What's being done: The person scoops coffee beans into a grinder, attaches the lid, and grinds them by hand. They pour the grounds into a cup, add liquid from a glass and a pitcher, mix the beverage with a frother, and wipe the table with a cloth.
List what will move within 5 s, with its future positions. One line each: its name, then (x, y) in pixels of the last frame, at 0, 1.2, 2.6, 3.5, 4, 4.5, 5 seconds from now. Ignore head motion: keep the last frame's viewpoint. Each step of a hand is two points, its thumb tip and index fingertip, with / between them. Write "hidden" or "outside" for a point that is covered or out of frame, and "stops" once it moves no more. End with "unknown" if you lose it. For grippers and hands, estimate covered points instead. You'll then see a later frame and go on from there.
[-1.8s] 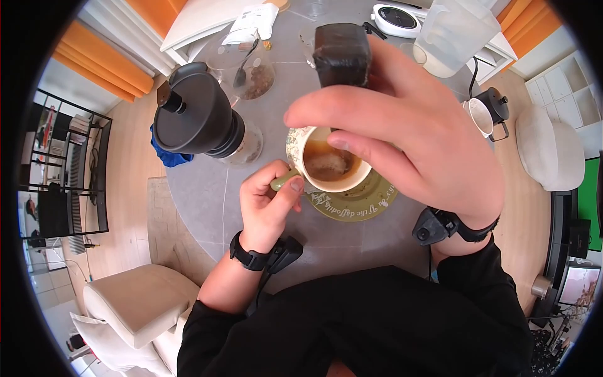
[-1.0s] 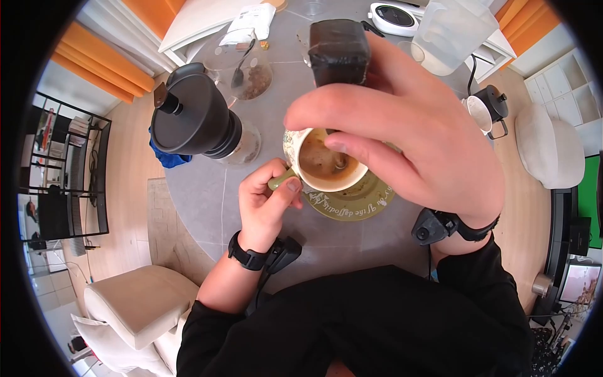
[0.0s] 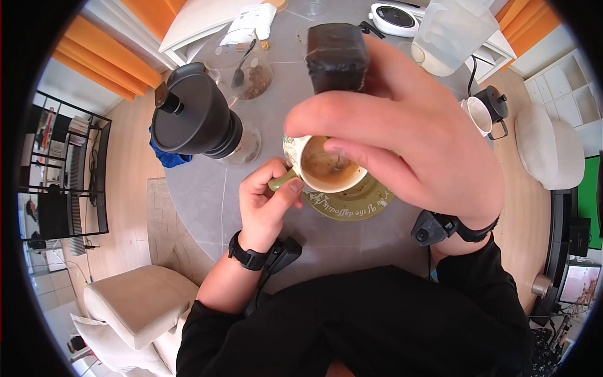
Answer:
floral cup with green handle: (326, 155) (328, 156) (328, 157) (379, 147) (379, 159) (363, 171) (363, 174)
black handheld milk frother: (337, 70) (329, 81) (366, 92) (449, 25) (435, 25) (422, 39) (415, 39)
left hand: (296, 182)/(290, 193) (297, 181)/(294, 189) (286, 182)/(296, 180) (337, 154)/(347, 172) (333, 187)/(358, 203) (334, 213)/(358, 229) (332, 204)/(332, 238)
right hand: (333, 151)/(302, 132) (334, 158)/(304, 136) (325, 176)/(338, 93) (441, 113)/(438, 90) (415, 92)/(401, 69) (413, 116)/(406, 100) (403, 126)/(392, 107)

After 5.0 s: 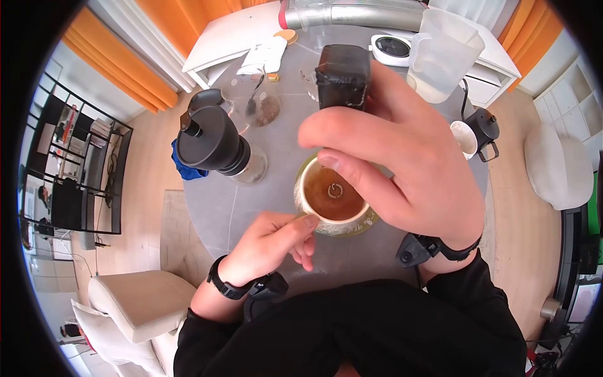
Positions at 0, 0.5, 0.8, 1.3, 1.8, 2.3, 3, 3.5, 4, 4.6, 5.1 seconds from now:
floral cup with green handle: (337, 193) (347, 173) (332, 171) (337, 182) (337, 186) (337, 187) (324, 166) (325, 167) (327, 166) stops
black handheld milk frother: (342, 90) (362, 74) (349, 81) (336, 85) (331, 85) (327, 88) (326, 89) (317, 95) (320, 94) (326, 90) hidden
left hand: (309, 216)/(311, 245) (317, 185)/(298, 226) (303, 184)/(284, 223) (307, 194)/(283, 227) (310, 196)/(283, 228) (312, 199)/(284, 229) (312, 195)/(302, 223) (315, 195)/(310, 212) (315, 194)/(311, 210) (307, 190)/(314, 201) (299, 187)/(311, 206)
right hand: (338, 154)/(319, 142) (352, 134)/(326, 117) (342, 134)/(319, 123) (339, 136)/(317, 125) (333, 136)/(311, 128) (329, 142)/(309, 131) (328, 143)/(310, 133) (318, 150)/(297, 140) (319, 157)/(298, 141) (331, 142)/(310, 132) unknown

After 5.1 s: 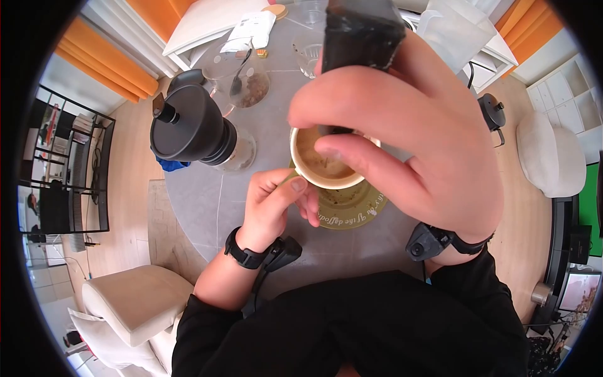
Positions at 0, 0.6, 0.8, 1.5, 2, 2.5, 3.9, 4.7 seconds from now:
black handheld milk frother: hidden hidden hidden hidden (372, 42) (360, 45) (354, 46) (359, 41)
left hand: (298, 178)/(312, 200) (295, 185)/(319, 200) (295, 186)/(321, 200) (304, 194)/(320, 202) (312, 188)/(314, 203) (309, 185)/(314, 203) (313, 180)/(318, 206) (309, 175)/(317, 203)

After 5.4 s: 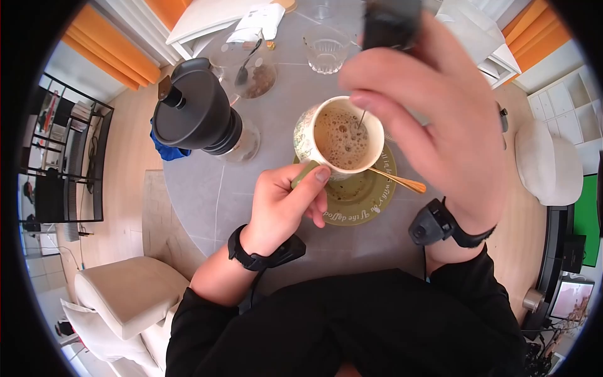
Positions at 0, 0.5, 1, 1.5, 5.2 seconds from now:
black handheld milk frother: (389, 33) (375, 42) (412, 42) (394, 39) hidden
left hand: (321, 169)/(328, 192) (319, 168)/(329, 192) (313, 165)/(317, 198) (317, 172)/(317, 212) (317, 176)/(323, 199)
right hand: (400, 79)/(387, 61) (352, 96)/(339, 80) (378, 106)/(361, 91) (390, 91)/(362, 76) unknown

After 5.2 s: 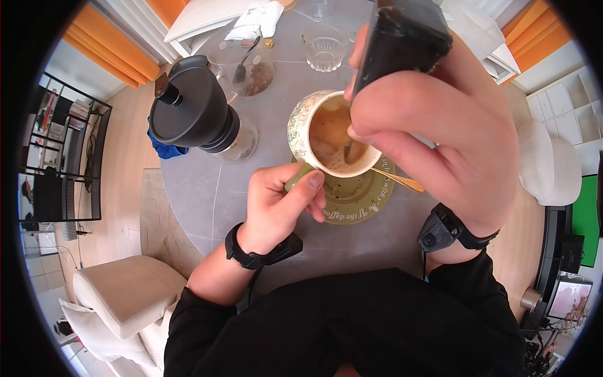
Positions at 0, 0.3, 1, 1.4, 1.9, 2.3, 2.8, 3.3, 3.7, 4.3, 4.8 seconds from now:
floral cup with green handle: (334, 134) (337, 135) (331, 165) (330, 171) (329, 177) (332, 191) (331, 200) (332, 209) (319, 195) (310, 182) (306, 174)
black handheld milk frother: hidden (395, 47) (378, 54) (376, 56) (379, 57) (356, 70) (358, 76) (334, 82) (349, 80) (362, 82) (361, 79)
left hand: (316, 173)/(321, 197) (318, 172)/(324, 197) (300, 194)/(311, 228) (304, 206)/(305, 241) (298, 209)/(302, 249) (305, 215)/(297, 255) (303, 221)/(296, 261) (307, 226)/(294, 271) (306, 237)/(295, 273) (309, 240)/(292, 260) (298, 227)/(281, 248)

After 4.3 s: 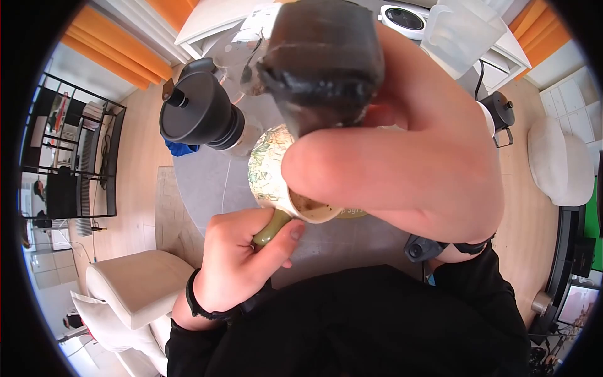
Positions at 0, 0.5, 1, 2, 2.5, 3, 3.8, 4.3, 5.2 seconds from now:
floral cup with green handle: (301, 174) (301, 167) (299, 163) (296, 158) (294, 157) (295, 157) stops
black handheld milk frother: (321, 77) (320, 75) (377, 79) (373, 87) (362, 68) (365, 75) (370, 90) (374, 86) (380, 78)
left hand: (299, 228)/(285, 247) (292, 217)/(276, 237) (279, 216)/(286, 223) (270, 211)/(286, 210) (262, 206)/(285, 205) (256, 208)/(284, 208) (257, 208)/(290, 206) (257, 208)/(290, 208) (258, 208)/(289, 212)
right hand: (280, 154)/(262, 122) (292, 139)/(288, 88) (256, 135)/(260, 79) (324, 220)/(309, 180) (326, 182)/(288, 170) unknown

